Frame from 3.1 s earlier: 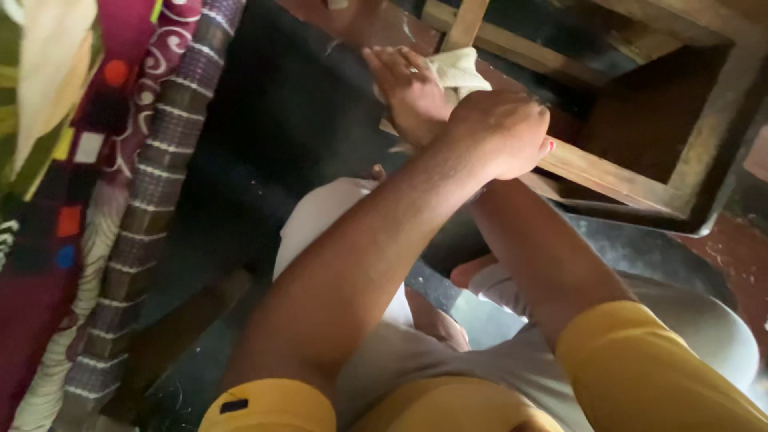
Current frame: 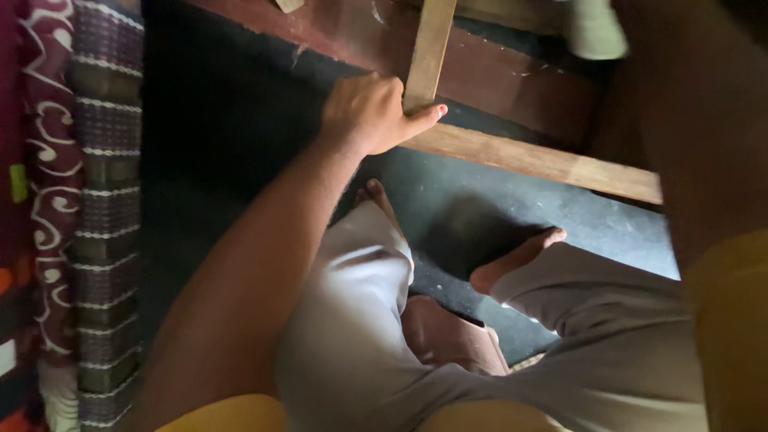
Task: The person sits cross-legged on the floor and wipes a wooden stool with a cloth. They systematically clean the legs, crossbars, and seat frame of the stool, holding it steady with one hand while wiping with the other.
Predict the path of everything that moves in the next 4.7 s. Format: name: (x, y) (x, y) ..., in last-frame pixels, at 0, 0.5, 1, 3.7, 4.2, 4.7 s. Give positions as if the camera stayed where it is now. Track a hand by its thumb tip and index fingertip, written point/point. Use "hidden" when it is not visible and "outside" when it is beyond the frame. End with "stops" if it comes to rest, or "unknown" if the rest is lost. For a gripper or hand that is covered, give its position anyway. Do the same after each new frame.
wooden stool: (528, 84) (558, 100) (547, 120) (553, 132) (527, 143) (525, 152)
pale yellow-green cloth: hidden hidden (668, 128) (662, 182) (636, 138) (558, 167)
left hand: (441, 114)/(387, 110) (424, 119)/(371, 112) (427, 135)/(389, 67) (542, 190)/(504, 149) (542, 189)/(507, 143) (436, 154)/(411, 115)

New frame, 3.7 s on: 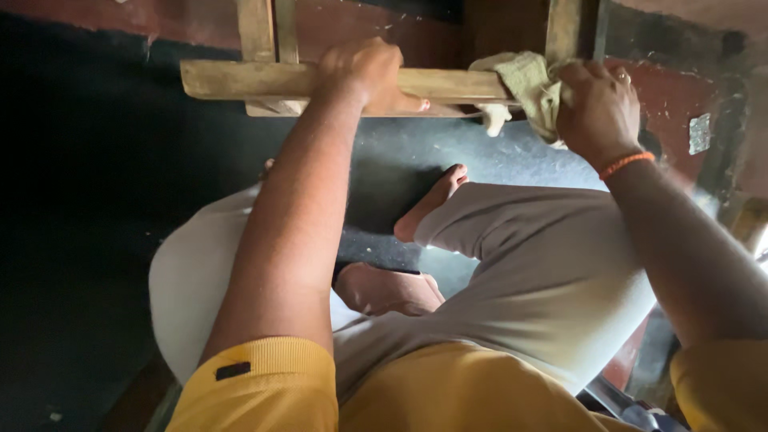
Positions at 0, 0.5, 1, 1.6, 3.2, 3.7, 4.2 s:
wooden stool: (420, 54) (401, 71) (405, 83) (392, 68) outside outside (429, 10)
pale yellow-green cloth: (526, 90) (500, 56) (434, 89) (490, 72) (326, 109) (345, 13) hidden
left hand: (423, 113)/(383, 82) (424, 112)/(386, 76) (320, 99)/(287, 64) (258, 89)/(232, 60) (309, 111)/(276, 52) (300, 86)/(269, 61) (300, 94)/(271, 73)
right hand: (563, 97)/(553, 76) (559, 37)/(565, 38) (445, 79)/(461, 68) (480, 44)/(501, 19) (298, 19)/(281, 1) outside unknown

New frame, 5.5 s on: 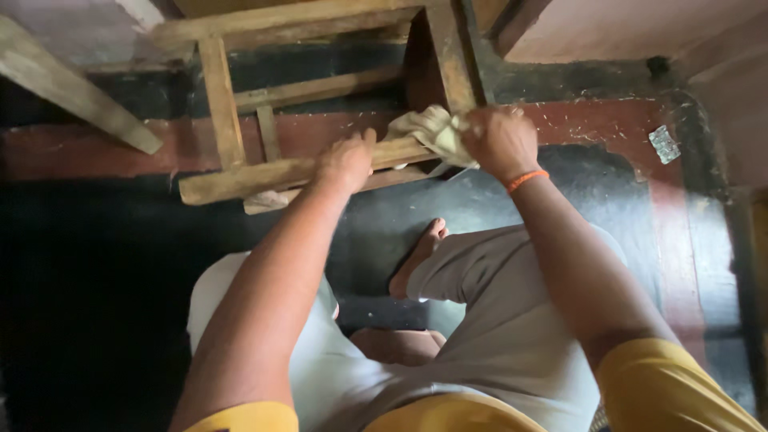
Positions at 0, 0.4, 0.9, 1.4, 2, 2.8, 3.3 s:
wooden stool: (342, 96) (337, 97) (332, 96) (328, 93) (323, 102) (323, 109) (327, 111)
pale yellow-green cloth: (434, 132) (453, 123) (450, 108) (433, 49) (464, 136) (458, 140) (499, 134)
left hand: (368, 166)/(366, 140) (360, 173)/(365, 149) (396, 181)/(375, 154) (399, 183)/(375, 161) (400, 176)/(376, 148) (398, 182)/(379, 155) (401, 179)/(382, 153)
right hand: (463, 133)/(468, 123) (469, 92)/(495, 71) (468, 55)/(489, 35) (464, 2)/(478, 8) (494, 100)/(505, 97) (478, 113)/(485, 112) (548, 65)/(555, 83)

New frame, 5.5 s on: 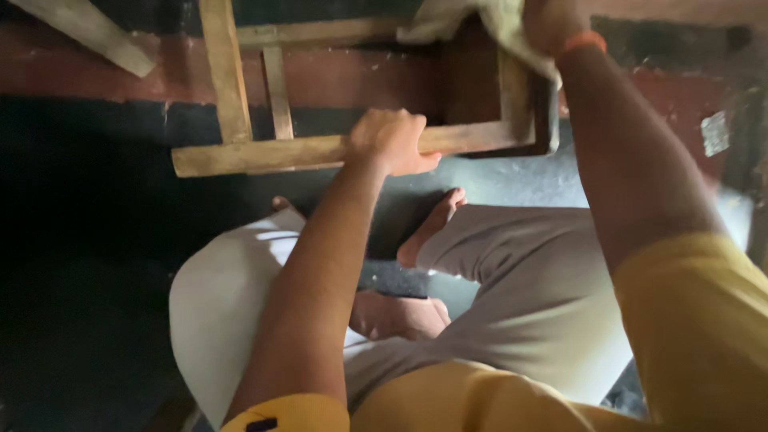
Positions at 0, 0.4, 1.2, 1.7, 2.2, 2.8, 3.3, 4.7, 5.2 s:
wooden stool: (378, 72) (366, 92) (404, 140) (385, 130) (410, 118) (390, 129) (386, 134) (363, 134) (358, 134)
pale yellow-green cloth: (486, 22) (586, 128) (553, 152) (496, 142) (414, 151) (510, 131) (662, 126) (513, 167) (491, 174)
left hand: (439, 162)/(413, 139) (438, 164)/(413, 138) (336, 171)/(321, 124) (257, 193)/(212, 130) (261, 188)/(224, 128) (260, 187)/(231, 124) (275, 175)/(245, 123) (381, 198)/(350, 169) (376, 206)/(351, 162)
right hand: (535, 5)/(548, 11) (642, 118)/(623, 123) (485, 131)/(495, 123) (421, 162)/(426, 134) (314, 185)/(313, 136) (492, 163)/(506, 114) (754, 131)/(716, 106) (518, 105)/(530, 88) (513, 132)/(508, 120)

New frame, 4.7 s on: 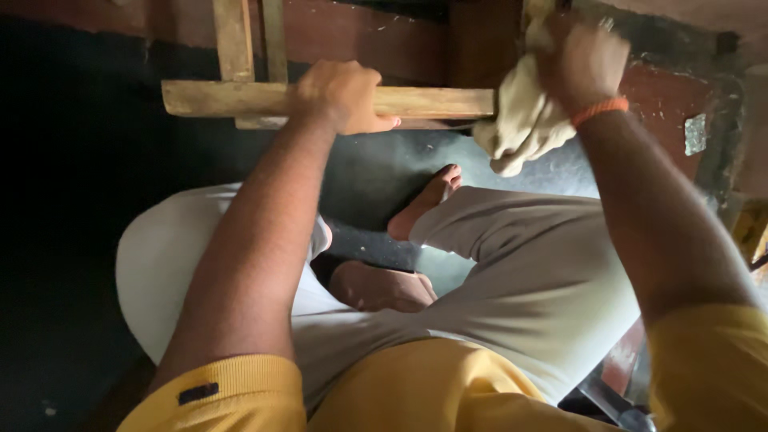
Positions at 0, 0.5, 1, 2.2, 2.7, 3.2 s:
wooden stool: (384, 54) (379, 51) (373, 60) (360, 41) (347, 52) (349, 84)
pale yellow-green cloth: (526, 118) (504, 120) hidden (594, 76) (599, 119) (532, 104)
left hand: (395, 125)/(365, 94) (390, 132)/(367, 85) (390, 126)/(373, 71) (454, 124)/(449, 92) (426, 158)/(415, 127) (403, 150)/(382, 142)
right hand: (540, 50)/(553, 33) (532, 76)/(529, 63) unknown

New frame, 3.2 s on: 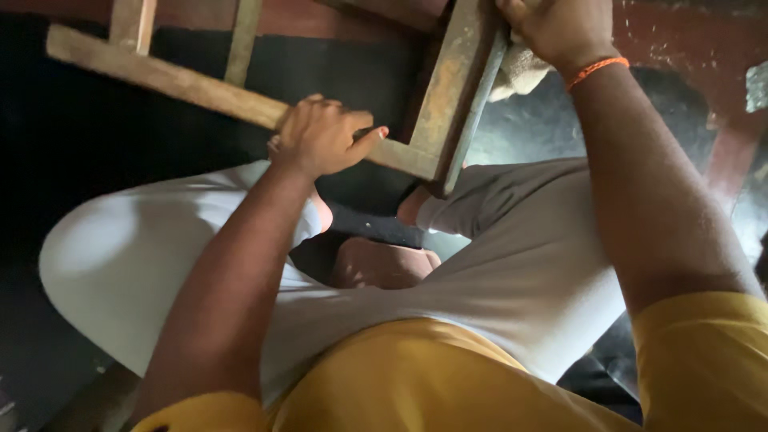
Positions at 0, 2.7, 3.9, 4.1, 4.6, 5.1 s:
wooden stool: (324, 72) (348, 74) (344, 66) (343, 64) (351, 70) (356, 94)
pale yellow-green cloth: (518, 72) (522, 27) (508, 79) (486, 132) (560, 29) (507, 75)
left hand: (381, 133)/(362, 127) (468, 146)/(409, 47) (466, 134)/(417, 44) (464, 158)/(415, 68) (464, 175)/(429, 91) (416, 194)/(420, 156)
right hand: (507, 2)/(534, 1) (481, 4)/(497, 2) (480, 30)/(501, 2) (443, 87)/(457, 52) (474, 72)/(474, 39) (483, 20)/outside

